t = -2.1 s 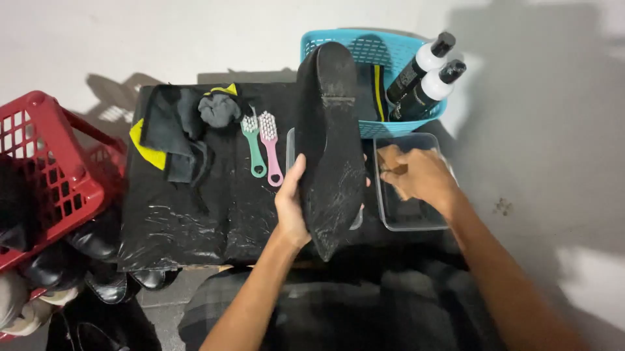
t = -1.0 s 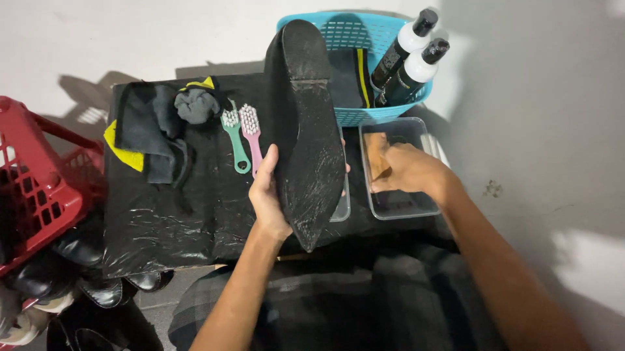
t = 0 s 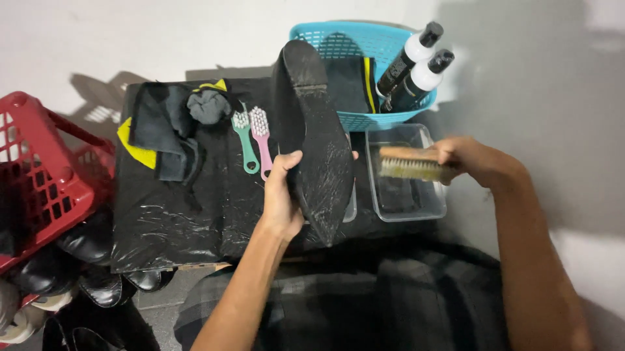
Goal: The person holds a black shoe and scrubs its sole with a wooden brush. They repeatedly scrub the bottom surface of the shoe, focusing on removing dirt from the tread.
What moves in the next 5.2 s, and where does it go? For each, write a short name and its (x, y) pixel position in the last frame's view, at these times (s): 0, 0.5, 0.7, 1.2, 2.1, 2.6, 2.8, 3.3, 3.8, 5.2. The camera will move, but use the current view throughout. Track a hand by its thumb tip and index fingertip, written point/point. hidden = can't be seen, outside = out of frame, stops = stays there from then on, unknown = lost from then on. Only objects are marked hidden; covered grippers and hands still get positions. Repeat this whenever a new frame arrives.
black pointed flat shoe: (314, 142) (312, 153) (306, 156) (278, 129) (298, 136) (300, 164) (303, 160) (306, 175) (324, 190) (280, 175)
wooden scrub brush: (415, 163) (349, 159) (341, 159) (293, 249) (329, 161) (355, 137) (304, 213) (350, 136) (386, 101) (275, 292)
left hand: (299, 153)/(341, 145) (294, 147)/(330, 155) (294, 154)/(327, 159) (248, 126)/(304, 129) (253, 134)/(309, 142) (261, 150)/(303, 147) (263, 148)/(312, 165) (271, 161)/(305, 157) (301, 178)/(300, 205) (241, 150)/(276, 149)
right hand: (446, 164)/(435, 166) (351, 189)/(348, 132) (348, 186)/(340, 138) (301, 263)/(277, 240) (335, 187)/(353, 138) (340, 154)/(358, 114) (303, 241)/(295, 198) (344, 160)/(362, 114) (374, 120)/(404, 79) (279, 315)/(251, 271)

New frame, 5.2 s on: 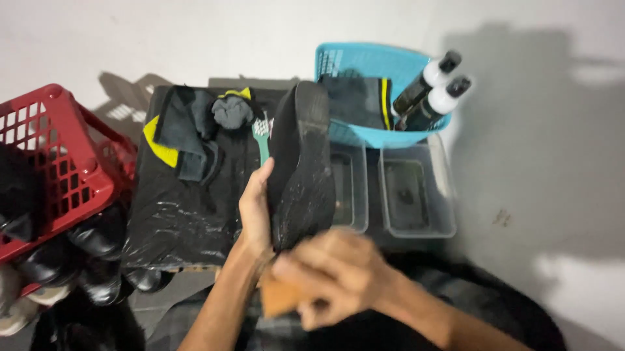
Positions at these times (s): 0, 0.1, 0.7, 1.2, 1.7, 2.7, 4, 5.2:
black pointed flat shoe: (301, 179) (298, 181) (309, 187) (310, 180) (328, 186) (316, 175) (317, 174) (330, 189)
wooden scrub brush: (295, 289) (300, 270) (338, 194) (335, 201) (341, 220) (332, 208) (332, 213) (373, 173)
left hand: (268, 152)/(298, 155) (269, 163)/(294, 154) (289, 173)/(320, 165) (279, 164)/(312, 164) (291, 174)/(328, 180) (314, 165)/(318, 185) (299, 160)/(322, 171) (311, 174)/(338, 179)
right hand: (297, 312)/(273, 266) (306, 306)/(290, 247) (336, 208)/(347, 166) (321, 220)/(334, 179) (323, 240)/(335, 194) (315, 217)/(327, 181) (316, 223)/(325, 185) (357, 180)/(365, 148)

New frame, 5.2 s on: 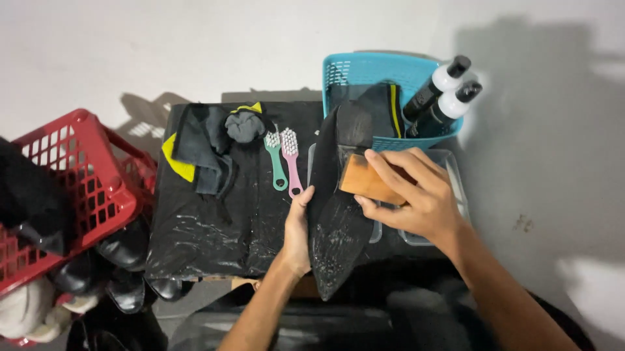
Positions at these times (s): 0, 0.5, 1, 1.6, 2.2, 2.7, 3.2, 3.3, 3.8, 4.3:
black pointed flat shoe: (337, 197) (341, 208) (341, 205) (345, 187) (375, 186) (378, 181) (362, 171) (356, 174) (346, 169) (329, 165)
wooden scrub brush: (376, 180) (361, 133) (379, 135) (378, 117) (404, 115) (413, 114) (389, 135) (382, 140) (365, 150) (358, 156)
left hand: (317, 183)/(344, 186) (316, 205)/(344, 203) (321, 225)/(326, 218) (346, 206)/(337, 200) (370, 197)/(361, 200) (387, 181)/(379, 190) (360, 193)/(361, 184) (346, 199)/(346, 191) (331, 196)/(337, 193) (307, 181)/(323, 173)
right hand: (361, 188)/(366, 157) (351, 140)/(354, 118) (373, 145)/(372, 117) (378, 124)/(377, 95) (397, 123)/(407, 96) (408, 120)/(418, 96) (393, 140)/(394, 120) (382, 147)/(387, 126) (362, 157)/(370, 132) (354, 167)/(357, 136)

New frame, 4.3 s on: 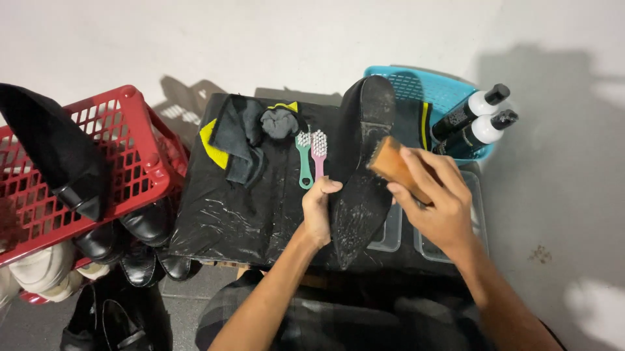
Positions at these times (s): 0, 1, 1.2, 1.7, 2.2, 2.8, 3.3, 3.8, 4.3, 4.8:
black pointed flat shoe: (361, 173) (369, 177) (365, 179) (370, 184) (369, 186) (383, 195) (406, 194) (371, 170) (370, 169) (376, 173)
wooden scrub brush: (400, 169) (403, 185) (399, 192) (402, 188) (401, 186) (447, 155) (455, 145) (411, 190) (398, 202) (383, 224)
left hand: (338, 185)/(354, 179) (347, 196)/(364, 201) (347, 197)/(363, 204) (354, 198)/(364, 206) (356, 198)/(367, 204) (353, 204)/(374, 199) (384, 189)/(411, 187) (364, 163)/(384, 171) (352, 160)/(366, 166) (340, 153)/(360, 158)
right hand: (394, 178)/(404, 150) (392, 195)/(399, 167) (387, 201)/(392, 174) (390, 196)/(398, 169) (392, 195)/(395, 168) (429, 164)/(448, 135) (439, 152)/(453, 122) (401, 203)/(404, 173) (390, 214)/(392, 184) (377, 234)/(370, 212)

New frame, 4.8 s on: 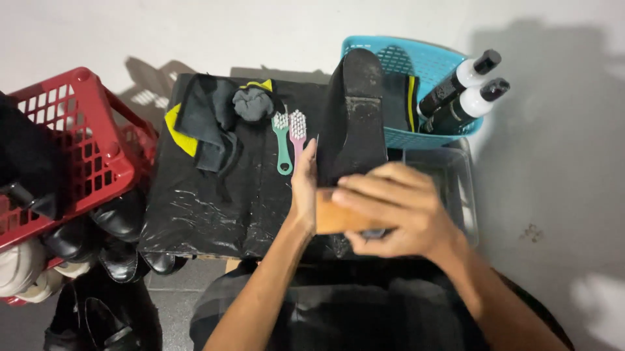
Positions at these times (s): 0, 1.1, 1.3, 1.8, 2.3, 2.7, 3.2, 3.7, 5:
black pointed flat shoe: (350, 156) (351, 147) (348, 147) (363, 158) (358, 164) (349, 158) (347, 136) (332, 133) (329, 134)
wooden scrub brush: (352, 211) (362, 186) (382, 161) (434, 121) (401, 147) (381, 167) (381, 147) (357, 159) (353, 163)
left hand: (308, 135)/(333, 140) (320, 141)/(342, 145) (325, 135)/(345, 136) (328, 146)/(351, 145) (335, 158)/(358, 161) (330, 155)/(347, 158) (323, 131)/(345, 134) (299, 146)/(301, 135) (300, 128)/(328, 128)
right hand: (346, 222)/(336, 199) (350, 197)/(347, 172) (374, 173)/(378, 151) (419, 129)/(436, 104) (387, 156)/(401, 129) (373, 181)/(380, 158) (369, 157)/(378, 133) (350, 175)/(360, 154) (345, 181)/(350, 154)

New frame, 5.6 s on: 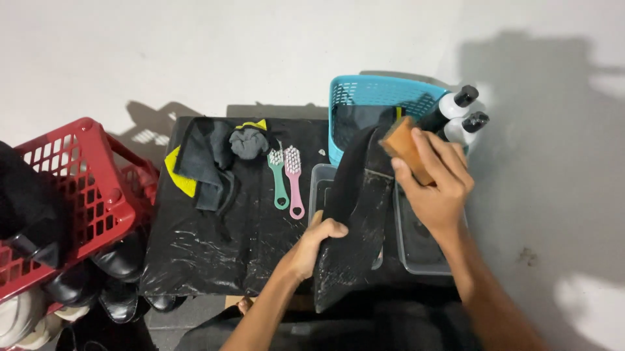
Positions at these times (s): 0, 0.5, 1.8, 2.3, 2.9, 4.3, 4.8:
black pointed flat shoe: (354, 214) (351, 207) (349, 202) (350, 198) (341, 187) (329, 182) (331, 184)
wooden scrub brush: (410, 151) (384, 165) (378, 143) (384, 117) (364, 128) (352, 105) (362, 96)
left hand: (345, 231)/(345, 226) (333, 238)/(334, 221) (333, 228)/(331, 216) (336, 224)/(335, 215) (327, 208)/(322, 204) (312, 205)/(316, 191) (320, 203)/(328, 186)
right hand: (398, 155)/(412, 131) (371, 176)/(386, 151) (370, 156)/(382, 131) (375, 127)/(387, 104) (360, 142)/(366, 116) (346, 118)/(351, 89) (355, 107)/(364, 81)

